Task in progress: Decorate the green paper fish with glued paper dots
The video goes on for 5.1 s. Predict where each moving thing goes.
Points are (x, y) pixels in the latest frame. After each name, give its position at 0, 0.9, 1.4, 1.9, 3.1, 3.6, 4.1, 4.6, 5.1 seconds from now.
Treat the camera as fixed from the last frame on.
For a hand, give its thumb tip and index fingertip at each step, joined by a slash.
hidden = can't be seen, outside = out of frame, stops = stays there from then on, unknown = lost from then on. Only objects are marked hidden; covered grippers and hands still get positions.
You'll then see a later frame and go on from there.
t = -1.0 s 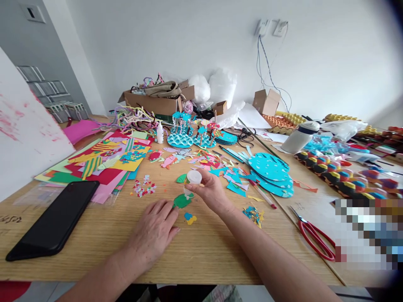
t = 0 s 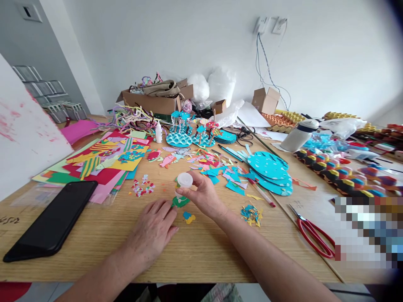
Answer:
small white glue bottle: (183, 185) (191, 181) (191, 183) (189, 182) (187, 185) (189, 180) stops
right hand: (176, 190)/(182, 187) (183, 185)/(190, 183) (184, 187)/(189, 185) (181, 185)/(187, 183) (180, 190)/(185, 186) (182, 184)/(186, 181) (182, 183)/(190, 183) (180, 184)/(185, 183) (182, 184)/(187, 181)

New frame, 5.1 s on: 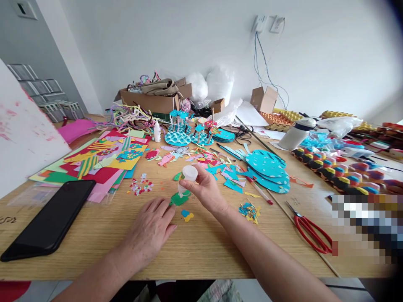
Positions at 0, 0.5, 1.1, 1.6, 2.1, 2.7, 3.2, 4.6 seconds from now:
small white glue bottle: (187, 179) (180, 182) (186, 179) (188, 180) (192, 177) (185, 182) (182, 186) (219, 163)
right hand: (180, 182)/(185, 179) (173, 188)/(179, 185) (179, 183)/(183, 179) (181, 184)/(187, 181) (184, 181)/(190, 178) (177, 186)/(183, 183) (174, 192)/(180, 188) (214, 159)/(214, 157)

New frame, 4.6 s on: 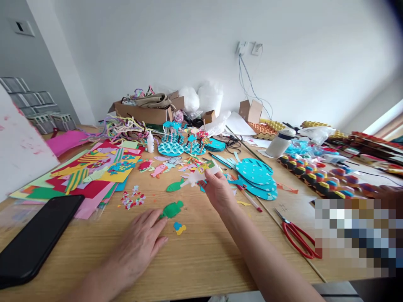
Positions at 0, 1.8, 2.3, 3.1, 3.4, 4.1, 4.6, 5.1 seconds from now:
small white glue bottle: (207, 174) (210, 150) (215, 153) stops
blue paper dot: (177, 226) (177, 226) (177, 226) (177, 226) (177, 226) (177, 226) (174, 206) hidden
right hand: (204, 169)/(204, 167) (210, 157)/(212, 155) (218, 162)/(219, 159) (188, 230)/(182, 228) (188, 229)/(183, 230) (184, 227)/(178, 227) (177, 212)/(175, 214) (172, 208)/(170, 210)

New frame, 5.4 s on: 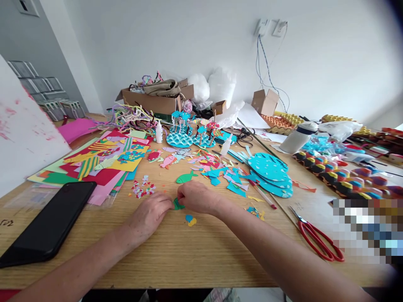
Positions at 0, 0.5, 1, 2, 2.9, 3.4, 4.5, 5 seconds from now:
left hand: (168, 206)/(174, 211) (166, 205)/(175, 210) (169, 207)/(177, 212) (169, 208)/(178, 211) (165, 208)/(177, 212) (177, 218)/(185, 225) (178, 215)/(184, 220) (179, 216)/(186, 221)
right hand: (182, 201)/(180, 202) (183, 202)/(182, 202) (184, 201)/(181, 201) (181, 203)/(178, 203) (198, 216)/(192, 216) (199, 219)/(195, 222) (196, 223)/(189, 224) (197, 222)/(191, 225)

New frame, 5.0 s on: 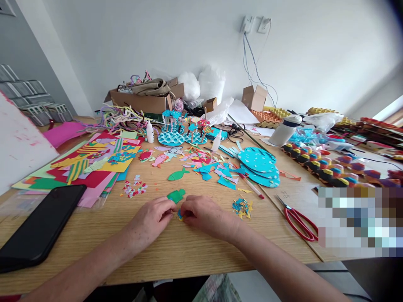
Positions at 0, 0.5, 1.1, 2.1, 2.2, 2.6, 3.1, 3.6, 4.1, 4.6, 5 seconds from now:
blue paper dot: hidden (181, 215) (181, 215) (181, 214) (181, 220) (181, 229) (189, 241) (189, 246) (191, 252) stops
yellow paper dot: (184, 219) (184, 219) (184, 219) (182, 229) (181, 230) (180, 234) hidden hidden hidden hidden hidden
left hand: (170, 212)/(178, 216) (173, 214)/(179, 219) (176, 226)/(183, 226) (165, 222)/(174, 225) (163, 222)/(173, 224) (168, 227)/(175, 234) (174, 233)/(179, 236) (183, 245)/(192, 239) (178, 240)/(186, 238) (180, 241)/(188, 243) (182, 234)/(192, 239)
right hand: (188, 216)/(183, 219) (192, 215)/(187, 218) (203, 234)/(194, 231) (184, 238)/(179, 229) (183, 241)/(179, 232) (185, 233)/(187, 240) (193, 260)/(188, 256) (193, 278)/(186, 251) (197, 279)/(190, 257) (202, 276)/(198, 280) (202, 241)/(205, 251)

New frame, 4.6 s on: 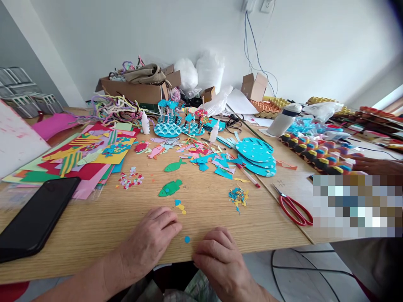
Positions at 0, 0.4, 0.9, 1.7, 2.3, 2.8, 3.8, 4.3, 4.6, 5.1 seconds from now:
yellow paper dot: hidden hidden (175, 222) hidden hidden (168, 205) (163, 186) stops
left hand: (176, 229)/(184, 231) (177, 223)/(187, 227) (181, 204)/(181, 209) (165, 212)/(171, 215) (157, 220)/(162, 222) (163, 205)/(166, 211) (156, 198)/(166, 198) stops
right hand: (197, 261)/(193, 264) (197, 228)/(200, 238) (179, 202)/(185, 199) (180, 217)/(176, 222) (174, 221)/(173, 227) (175, 205)/(170, 210) (167, 184)/(166, 186) stops

